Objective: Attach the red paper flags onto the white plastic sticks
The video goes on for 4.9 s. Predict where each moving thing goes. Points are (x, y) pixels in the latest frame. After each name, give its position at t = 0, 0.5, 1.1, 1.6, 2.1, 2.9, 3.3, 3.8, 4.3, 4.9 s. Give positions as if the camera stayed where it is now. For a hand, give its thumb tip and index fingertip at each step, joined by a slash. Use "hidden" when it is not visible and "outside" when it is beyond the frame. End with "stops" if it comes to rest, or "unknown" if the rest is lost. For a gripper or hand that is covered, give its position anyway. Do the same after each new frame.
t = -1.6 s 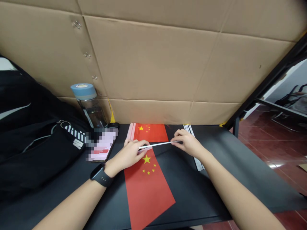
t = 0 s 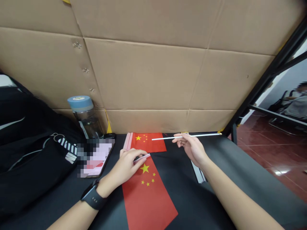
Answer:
red paper flag: (148, 195) (149, 189) (150, 188) (151, 187) (151, 185) (149, 158) (151, 160) (152, 163) (154, 173) (157, 169)
left hand: (147, 158)/(148, 158) (145, 154)/(147, 151) (143, 153)/(149, 150) (143, 153)/(149, 150) (144, 153)/(148, 148) (147, 156)/(149, 150) (148, 157)/(150, 151) (148, 157)/(150, 152) (149, 157)/(151, 154) (147, 156)/(151, 156)
right hand: (181, 133)/(176, 136) (178, 138)/(178, 139) (177, 138)/(178, 140) (177, 139)/(177, 140) (180, 137)/(180, 139) (179, 139)/(180, 140) (179, 139)/(179, 141) (177, 141)/(178, 141) (174, 145)/(175, 144) (172, 145)/(174, 144)

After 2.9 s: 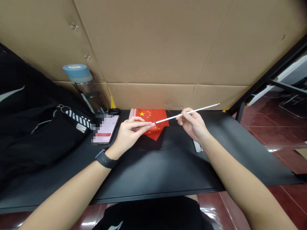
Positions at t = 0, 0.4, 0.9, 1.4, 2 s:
red paper flag: (153, 130) (154, 131) (155, 134) (156, 142) (160, 139)
right hand: (183, 113)/(183, 115) (182, 113)/(183, 116) (181, 115)/(181, 116) (177, 119)/(178, 118) (175, 119)/(177, 119)

